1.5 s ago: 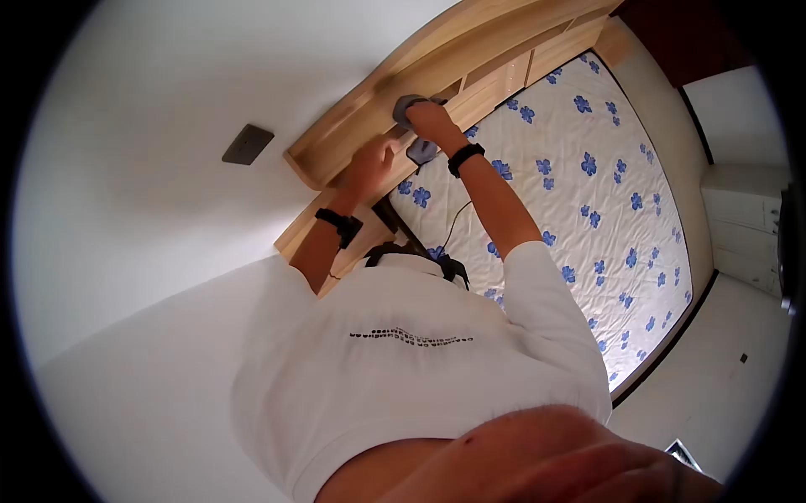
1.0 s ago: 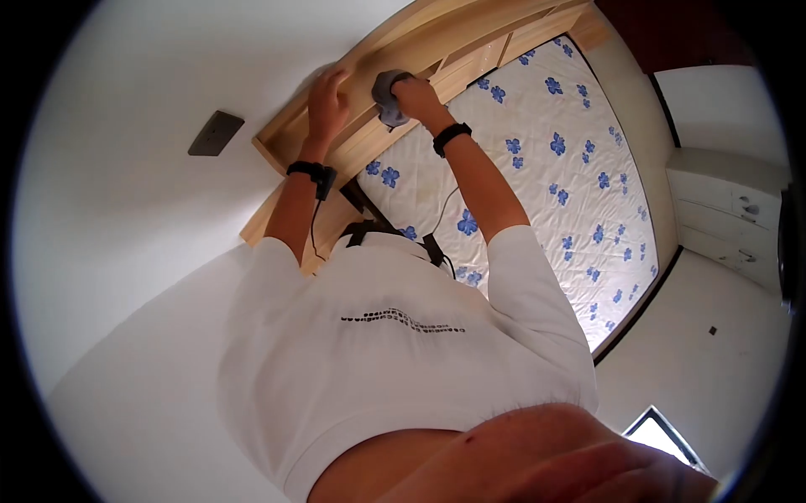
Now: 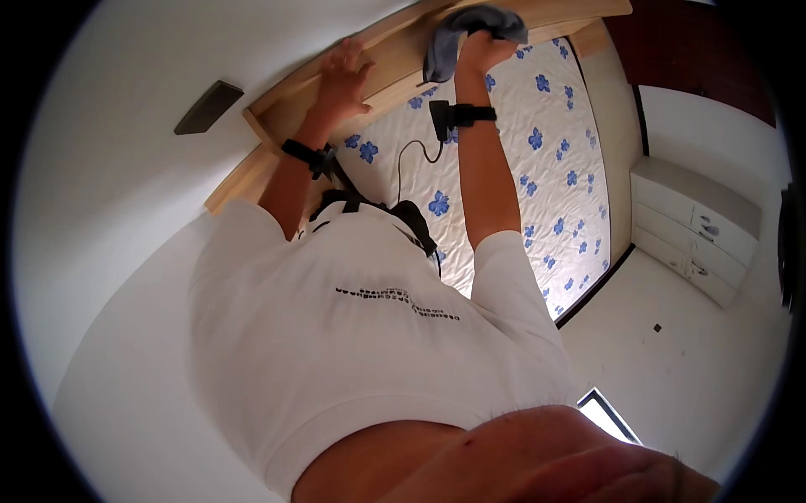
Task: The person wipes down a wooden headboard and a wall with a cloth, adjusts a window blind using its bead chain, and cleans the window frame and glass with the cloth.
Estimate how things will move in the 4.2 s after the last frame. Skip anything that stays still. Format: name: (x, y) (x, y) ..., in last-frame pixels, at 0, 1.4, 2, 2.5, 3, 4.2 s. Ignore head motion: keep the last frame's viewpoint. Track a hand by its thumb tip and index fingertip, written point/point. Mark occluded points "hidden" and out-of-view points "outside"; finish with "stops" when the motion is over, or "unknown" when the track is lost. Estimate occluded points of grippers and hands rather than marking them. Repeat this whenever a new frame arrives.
gray and blue cleaning cloth: (463, 30) (552, 11) (530, 10) (414, 50) (404, 35) outside
left hand: (368, 107)/(374, 66) (371, 64)/(371, 60) (370, 67)/(369, 60) (369, 67)/(367, 57) (367, 63)/(363, 51) (370, 66)/(373, 56)
right hand: (492, 30)/(500, 18) (531, 5)/outside (505, 8)/(516, 9) (415, 63)/(427, 63) (405, 54)/(421, 49) outside

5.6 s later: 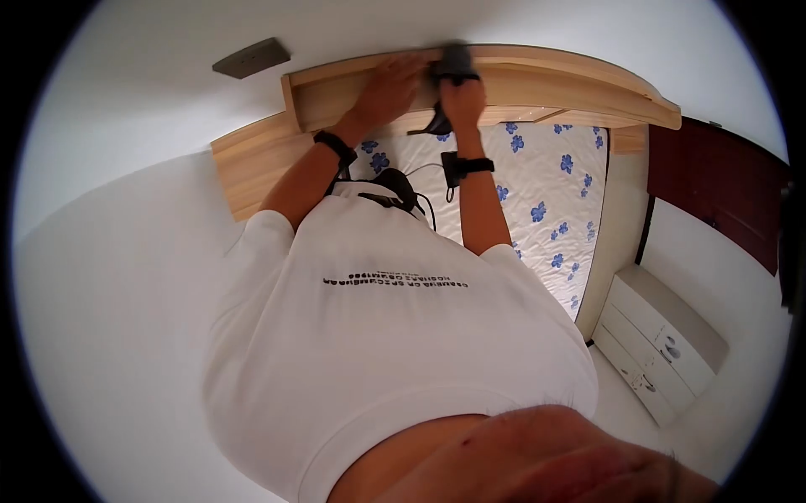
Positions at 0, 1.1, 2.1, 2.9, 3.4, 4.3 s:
gray and blue cleaning cloth: (452, 70) (368, 96) (404, 127) (449, 107) (375, 119) (511, 109)
left hand: (409, 83)/(412, 77) (306, 93)/(288, 77) (311, 103)/(284, 77) (304, 105)/(281, 80) (358, 120)/(370, 99) (524, 109)/(537, 102)
right hand: (443, 71)/(452, 78) (356, 112)/(372, 114) (395, 140)/(408, 140) (442, 109)/(444, 110) (378, 119)/(384, 106) (508, 106)/(510, 109)

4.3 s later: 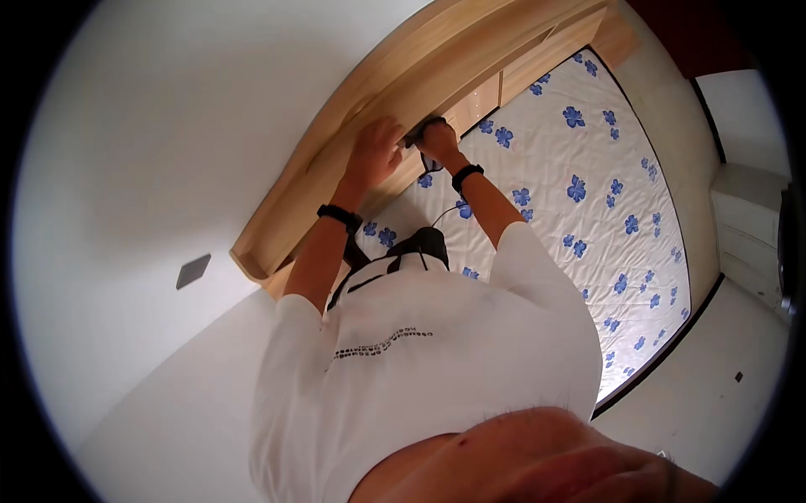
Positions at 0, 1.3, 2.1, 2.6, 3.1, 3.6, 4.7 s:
gray and blue cleaning cloth: (426, 135) (481, 103) (409, 153) (431, 133) (507, 76) (518, 87) (332, 177)
left hand: (395, 148)/(398, 131) (397, 146)/(388, 129) (398, 142)/(390, 127) (396, 144)/(386, 130) (394, 145)/(385, 127) (392, 143)/(382, 128) (293, 199)/(285, 178)
right hand: (418, 136)/(426, 135) (462, 71)/(470, 60) (396, 132)/(403, 117) (439, 84)/(439, 76) (511, 43)/(521, 38) (510, 65)/(514, 68) (338, 193)/(348, 179)

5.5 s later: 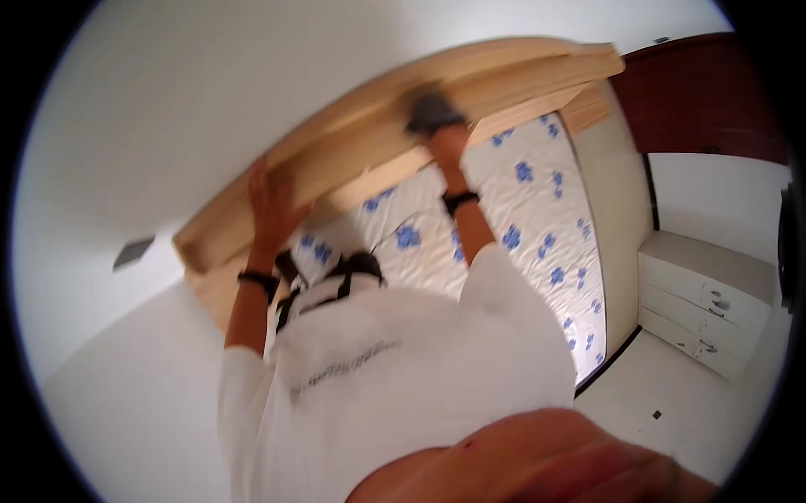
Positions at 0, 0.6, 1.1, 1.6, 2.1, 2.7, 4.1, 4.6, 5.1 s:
gray and blue cleaning cloth: (432, 112) (521, 82) (405, 117) (325, 172) (334, 165) (222, 257) (219, 302) (196, 272) (175, 272)
left hand: (303, 208)/(282, 183) (302, 211)/(284, 187) (302, 213)/(280, 189) (290, 219)/(272, 188) (204, 290)/(199, 283) (213, 294)/(203, 284) (253, 322)/(256, 317) (177, 303)/(181, 293) (178, 301)/(168, 285)
right hand: (401, 139)/(406, 117) (512, 79)/(525, 88) (384, 138)/(405, 137) (309, 171)/(332, 169) (314, 164)/(340, 163) (218, 276)/(230, 266) (201, 291)/(207, 280) (194, 288)/(206, 281) (188, 282)/(192, 279)

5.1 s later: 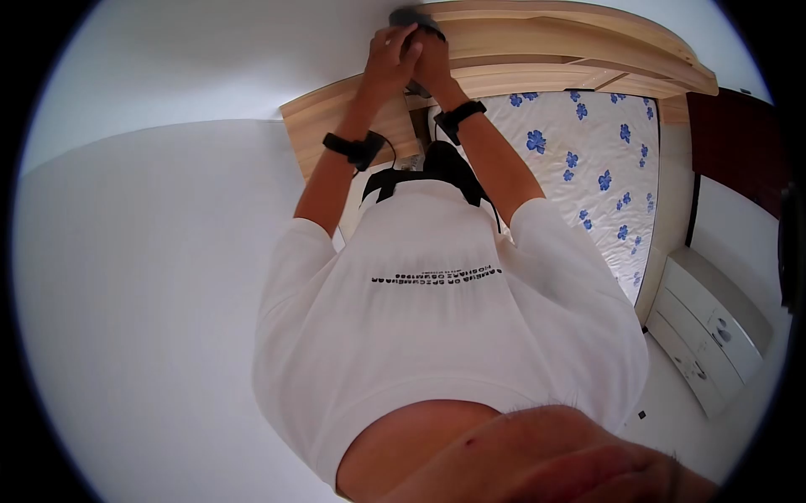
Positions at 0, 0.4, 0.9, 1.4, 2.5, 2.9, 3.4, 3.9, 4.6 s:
gray and blue cleaning cloth: (414, 24) (420, 45) (434, 119) (522, 251) (345, 447) (214, 418) (225, 396) (300, 479) (365, 499)
left hand: (421, 46)/(415, 26) (418, 53)/(419, 39) (434, 89)/(427, 76) (516, 254)/(532, 221) (381, 435)/(386, 436) (263, 410)/(239, 451) (266, 374)/(240, 399) (323, 455)/(314, 491) (368, 488)/(358, 490)
right hand: (399, 51)/(406, 51) (408, 58)/(417, 61) (423, 99)/(430, 95) (536, 271)/(535, 237) (313, 451)/(316, 457) (250, 398)/(227, 414) (251, 389)/(227, 398) (320, 483)/(299, 484) outside

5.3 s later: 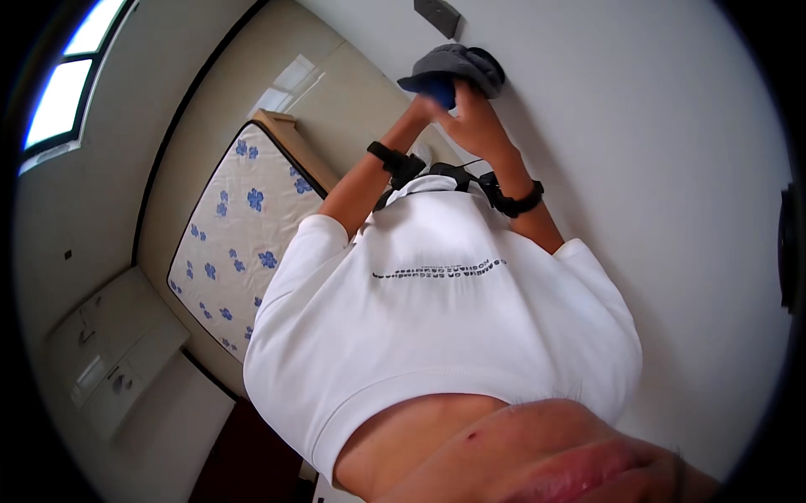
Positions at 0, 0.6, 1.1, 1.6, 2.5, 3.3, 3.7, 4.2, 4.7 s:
gray and blue cleaning cloth: (453, 72) (409, 55) (416, 36) outside outside outside outside outside outside
left hand: (471, 88)/(483, 77) (389, 28)/(415, 27) (396, 8)/(400, 5) outside outside outside outside outside outside
right hand: (430, 98)/(443, 68) (403, 97)/(407, 64) (392, 71)/(403, 36) outside outside outside outside outside unknown

